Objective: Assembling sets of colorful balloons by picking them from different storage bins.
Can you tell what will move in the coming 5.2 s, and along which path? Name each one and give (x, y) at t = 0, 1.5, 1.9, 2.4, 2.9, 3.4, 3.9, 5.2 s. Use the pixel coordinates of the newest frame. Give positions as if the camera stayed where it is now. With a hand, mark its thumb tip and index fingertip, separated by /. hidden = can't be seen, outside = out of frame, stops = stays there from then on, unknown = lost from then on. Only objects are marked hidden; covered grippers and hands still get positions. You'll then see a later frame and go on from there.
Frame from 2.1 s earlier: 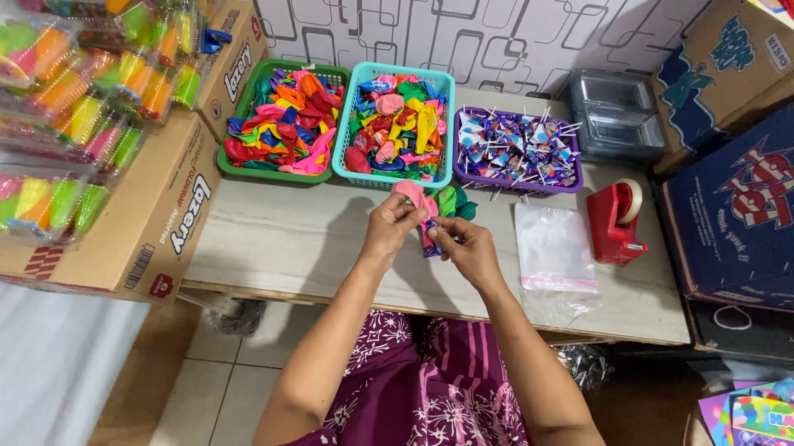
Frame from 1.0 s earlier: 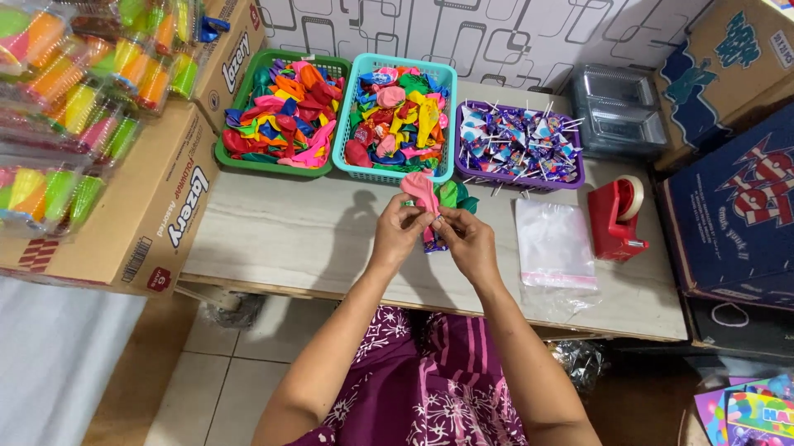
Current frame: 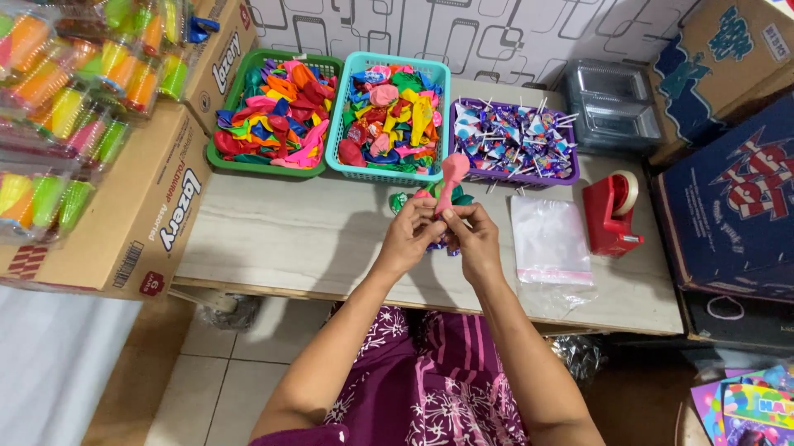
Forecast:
pink balloon on a lollipop: (452, 180) (462, 199) (468, 191) stops
blue balloon: (383, 157) (383, 157) (383, 157) (383, 157) (383, 157) (383, 157) hidden (427, 175)
purple wrapped lollipop: hidden hidden hidden hidden (509, 156) (462, 167) (443, 167) (440, 202)
left hand: (444, 224)/(434, 202) (451, 219)/(459, 206) (457, 186)/(472, 178) (471, 156)/(482, 143) (482, 160)/(485, 151) (457, 169)/(458, 163) (404, 151)/(401, 146) (437, 190)/(427, 154)
right hand: (448, 213)/(450, 215) (463, 226)/(464, 218) (504, 191)/(500, 185) (492, 154)/(501, 139) (520, 162)/(521, 158) (464, 168)/(468, 162) (448, 165)/(448, 166) (442, 211)/(447, 198)

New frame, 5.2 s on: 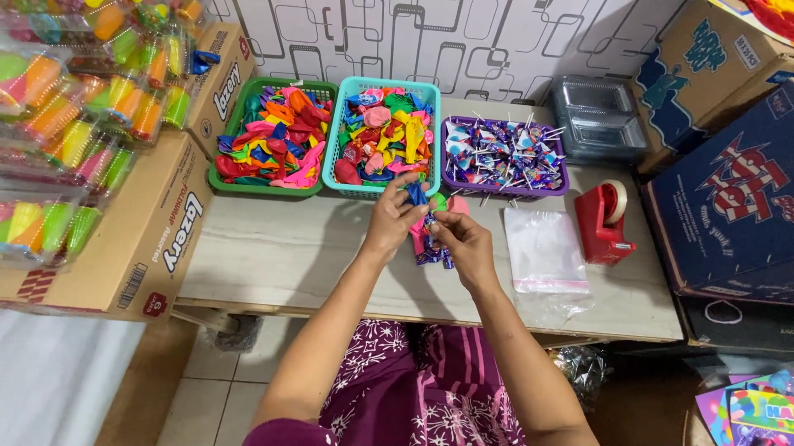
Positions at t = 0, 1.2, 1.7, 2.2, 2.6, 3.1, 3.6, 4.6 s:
blue balloon: (416, 193) (411, 202) (425, 196) (422, 204) (429, 200) (440, 192) (437, 189) (449, 207)
purple wrapped lollipop: (429, 219) (425, 229) (433, 236) (432, 240) (431, 240) (432, 235) (422, 226) (443, 237)
left hand: (426, 208)/(415, 173) (426, 222)/(408, 175) (430, 229)/(428, 222) (426, 228)/(424, 231) (419, 230)/(420, 238) (426, 230)/(424, 224) (428, 226)/(422, 212) (441, 236)/(440, 223)
right hand: (432, 228)/(436, 215) (428, 232)/(435, 216) (436, 231)/(439, 223) (436, 240)/(438, 231) (438, 233)/(441, 228) (440, 226)/(445, 221) (432, 221)/(430, 219) (451, 231)/(454, 224)

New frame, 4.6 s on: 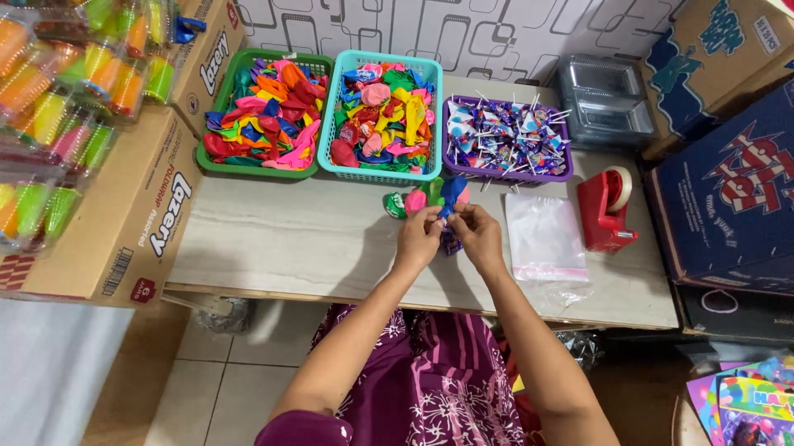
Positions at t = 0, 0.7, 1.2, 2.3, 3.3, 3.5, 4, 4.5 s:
yellow balloon: hidden hidden hidden hidden (418, 134) (418, 144) (413, 149) (411, 154)
purple wrapped lollipop: hidden hidden hidden (449, 176) (432, 178) (429, 184) (433, 194) (431, 200)
left hand: (441, 222)/(440, 209) (452, 140)/(457, 131) (439, 129)/(447, 119) (438, 184)/(443, 179) (419, 119)/(413, 126) (424, 135)/(419, 138) (429, 159)/(416, 136) (432, 175)/(416, 135)
right hand: (451, 218)/(455, 210) (491, 146)/(488, 139) (466, 138)/(459, 125) (449, 182)/(447, 180) (435, 183)/(434, 181) (433, 189)/(431, 187) (434, 198)/(432, 196) (434, 204)/(433, 202)

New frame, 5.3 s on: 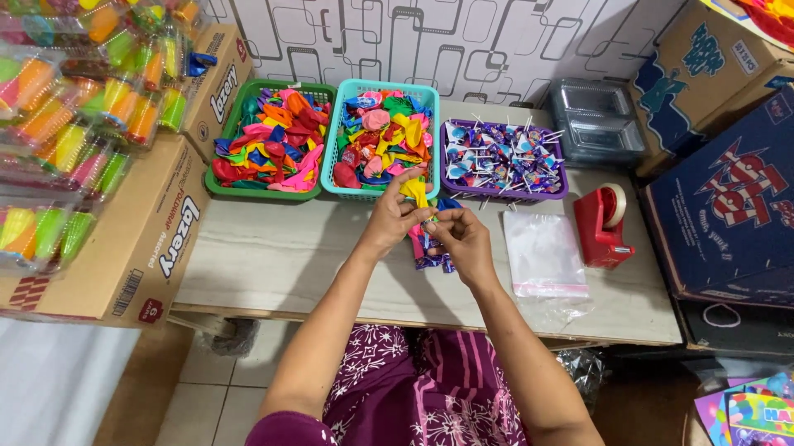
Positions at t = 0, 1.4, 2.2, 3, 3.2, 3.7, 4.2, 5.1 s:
yellow balloon: (416, 191) (430, 194) (437, 202) (445, 210) stops
purple wrapped lollipop: (429, 224) (432, 233) (418, 233) (446, 252) (443, 254) (449, 247) (449, 247) hidden
left hand: (434, 210)/(421, 166) (415, 221)/(419, 227) (421, 233)/(419, 224) (433, 229)/(442, 211) (442, 238)/(441, 224) (434, 197)/(441, 183) (423, 168)/(431, 152) (435, 191)/(439, 187)
right hand: (429, 225)/(438, 215) (438, 222)/(439, 221) (433, 224)/(434, 226) (447, 232)/(455, 220) (448, 238)/(447, 225) (472, 196)/(470, 186) (453, 180)/(454, 163) (451, 199)/(465, 188)

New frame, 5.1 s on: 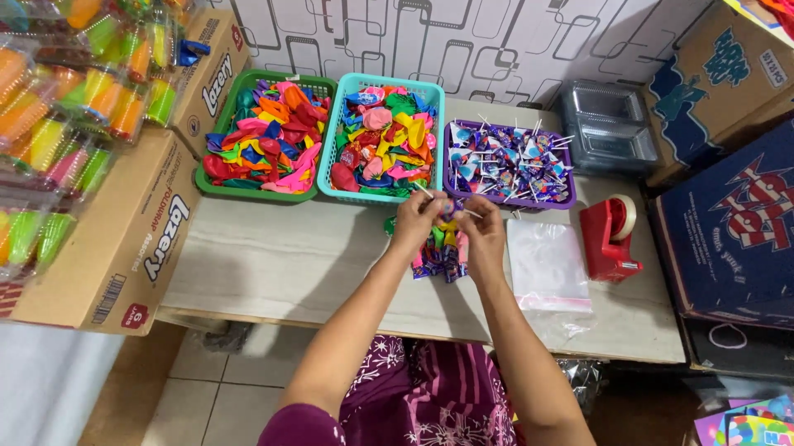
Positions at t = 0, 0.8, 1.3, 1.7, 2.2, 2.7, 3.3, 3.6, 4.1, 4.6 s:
dark green balloon: hidden hidden (418, 166) (435, 217) (426, 229) (427, 237) (401, 208) (409, 219) (406, 211) (407, 211)
purple wrapped lollipop: (447, 206) (443, 219) (457, 220) (453, 222) (438, 228) (431, 235) (423, 263) (426, 258) stops
left hand: (439, 198)/(443, 193) (403, 172)/(408, 173) (414, 174)/(415, 170) (427, 218)/(433, 206) (421, 225)/(420, 216) (427, 250)/(428, 242) (403, 210)/(415, 194) (419, 233)/(428, 208) (424, 236)/(418, 216) (432, 247)/(422, 216)
right hand: (456, 210)/(471, 198) (443, 225)/(445, 222) (454, 222)/(456, 224) (459, 216)/(459, 219) (439, 229)/(441, 225) (433, 239)/(432, 235) (425, 269)/(427, 265) (429, 262)/(429, 257) (427, 255)/(430, 244) (425, 252)/(436, 235)

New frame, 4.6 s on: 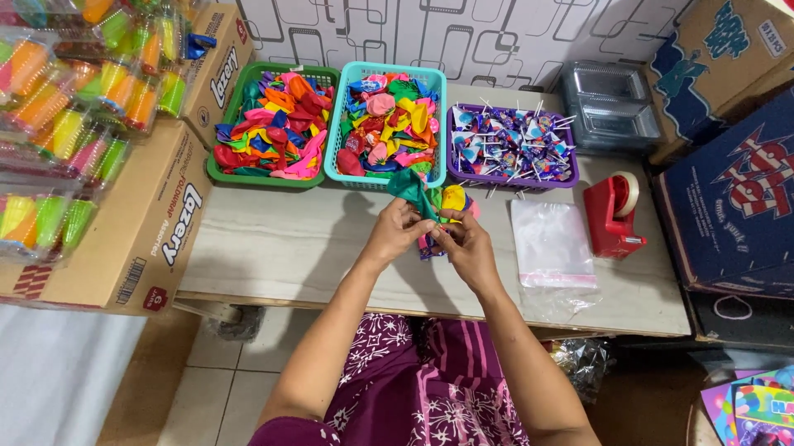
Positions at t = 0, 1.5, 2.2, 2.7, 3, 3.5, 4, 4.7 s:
dark green balloon: (411, 191) (448, 197) (447, 196) (448, 199) (453, 208) (466, 204) stops
purple wrapped lollipop: (434, 230) (444, 236) (430, 232) (436, 237) (443, 243) (458, 246) stops
left hand: (436, 225)/(425, 196) (438, 228)/(436, 230) (430, 229)/(427, 220) (432, 226)/(428, 221) (439, 236)/(436, 231) (448, 218)/(453, 203) (455, 231)/(457, 212) (456, 230)/(456, 208)
right hand: (430, 229)/(439, 213) (451, 226)/(452, 223) (441, 225)/(443, 220) (444, 227)/(448, 230) (450, 238)/(453, 229) (464, 231)/(471, 218) (465, 226)/(470, 210) (467, 225)/(471, 211)

